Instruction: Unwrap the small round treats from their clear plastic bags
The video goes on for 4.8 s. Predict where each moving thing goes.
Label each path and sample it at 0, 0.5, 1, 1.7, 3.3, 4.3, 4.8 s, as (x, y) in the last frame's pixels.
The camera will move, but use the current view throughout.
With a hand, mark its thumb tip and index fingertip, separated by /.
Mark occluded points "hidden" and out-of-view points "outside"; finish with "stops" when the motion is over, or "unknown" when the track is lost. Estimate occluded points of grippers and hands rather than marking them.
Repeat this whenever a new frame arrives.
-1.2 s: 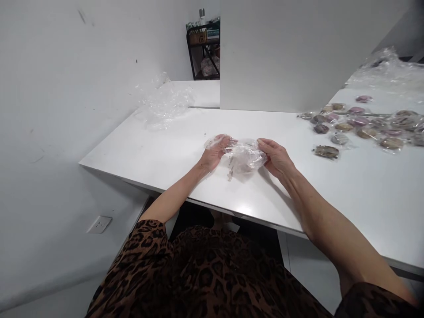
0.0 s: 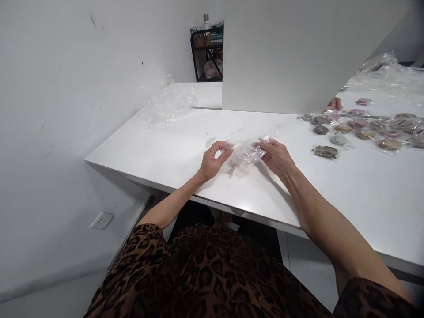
clear plastic bag: (244, 155) (250, 175) (240, 142) (234, 157) (234, 110) (165, 120) (167, 118)
tan round wrapped treat: hidden hidden (236, 157) (252, 160) (242, 167) (232, 168) (301, 145)
left hand: (232, 150)/(231, 152) (257, 168)/(244, 145) (223, 139)/(228, 134) (202, 130)/(214, 127) (196, 65)/(222, 65) (175, 125)/(177, 127) (185, 130)/(185, 129)
right hand: (258, 140)/(263, 145) (258, 140)/(258, 146) (264, 133)/(265, 142) (256, 151)/(265, 145) (251, 146)/(253, 143) (229, 173)/(229, 166) (288, 146)/(299, 145)

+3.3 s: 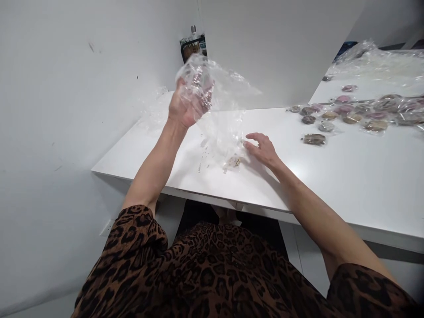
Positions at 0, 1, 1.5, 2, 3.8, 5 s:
clear plastic bag: (217, 110) (160, 127) (162, 124) (162, 124) hidden hidden
tan round wrapped treat: (235, 163) (227, 164) (287, 135) hidden hidden hidden
left hand: (180, 76)/(203, 73) (170, 130)/(173, 133) (180, 134)/(180, 133) (179, 135)/(171, 131) unknown
right hand: (241, 141)/(244, 139) (223, 169)/(223, 163) (275, 138)/(286, 136) unknown

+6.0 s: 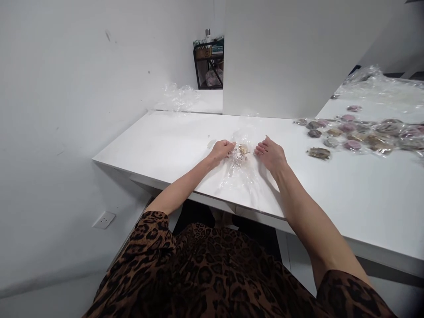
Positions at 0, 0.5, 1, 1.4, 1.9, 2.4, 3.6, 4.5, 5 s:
clear plastic bag: (241, 163) (233, 164) (228, 164) (233, 164) (221, 156) (216, 157) (213, 144) (195, 167) (195, 168)
tan round wrapped treat: (243, 149) (237, 151) (237, 153) (237, 152) (233, 149) (223, 155) (223, 155) (277, 148) hidden
tan round wrapped treat: (242, 159) hidden hidden hidden (232, 164) (229, 166) (267, 173) (280, 157) hidden
left hand: (236, 143)/(231, 149) (224, 141)/(226, 145) (220, 149)/(214, 145) (226, 136)/(232, 133) (204, 142)/(209, 135) (202, 143)/(205, 141) (194, 98)/(200, 97) (163, 163)/(168, 158) (163, 164)/(168, 158)
right hand: (265, 135)/(263, 141) (232, 159)/(237, 143) (245, 152)/(246, 147) (239, 147)/(241, 145) (253, 156)/(257, 152) (239, 174)/(235, 175) (265, 177)/(261, 172) (276, 155)/(277, 151) unknown

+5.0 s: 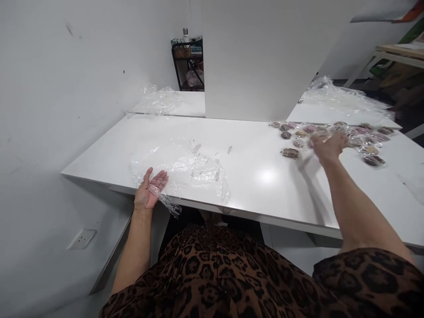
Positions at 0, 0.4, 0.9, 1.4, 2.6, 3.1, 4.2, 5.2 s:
clear plastic bag: (182, 175) (186, 174) (174, 183) (181, 181) hidden hidden hidden hidden
brown oblong wrapped treat: (290, 153) (300, 152) stops
clear plastic bag: hidden hidden hidden hidden (201, 119) (215, 156) (228, 165) (220, 160)
left hand: (148, 174)/(153, 167) (149, 173)/(153, 167) (149, 162)/(158, 153) (186, 181)/(183, 177) (198, 118)/(196, 118) (208, 140)/(211, 150) (220, 146)/(215, 150) (215, 149)/(211, 144)

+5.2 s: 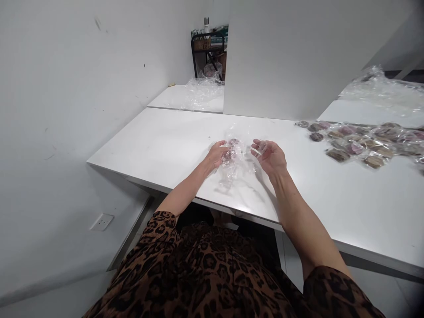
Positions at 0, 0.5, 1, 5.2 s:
clear plastic bag: (237, 159) (242, 171) (248, 181) (200, 97)
pink round wrapped treat: (233, 144) (242, 153) hidden (231, 164)
pink round wrapped treat: (227, 156) (233, 162) (240, 168) (242, 184)
left hand: (232, 147)/(228, 142) (236, 158)/(235, 150) (242, 152)/(237, 154) (142, 68)/(169, 70)
right hand: (262, 143)/(264, 143) (265, 141)/(267, 147) (257, 145)/(261, 150) (279, 32)/(272, 34)

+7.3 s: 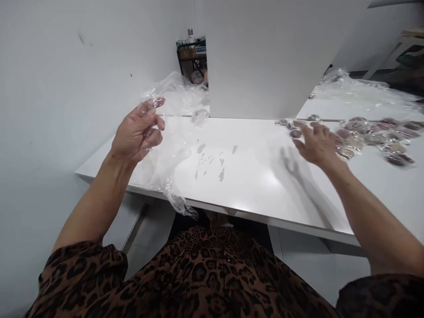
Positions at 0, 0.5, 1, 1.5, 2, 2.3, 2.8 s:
clear plastic bag: (169, 150) (146, 63) (160, 126) (138, 128) stops
clear plastic bag of treats: (200, 117) (200, 117) (200, 117) (200, 117) (198, 118) (213, 150) (225, 153)
left hand: (154, 108)/(162, 101) (128, 49)/(108, 29) (183, 121)/(172, 118) (169, 121)/(163, 111) (203, 129)/(205, 131) (223, 165)/(222, 168) (225, 177)/(224, 179)
right hand: (291, 139)/(296, 127) (214, 164)/(208, 155) (217, 169)/(212, 168) (216, 168)/(211, 170) (220, 157)/(216, 158) (226, 150)/(228, 142) (234, 144)/(235, 148)

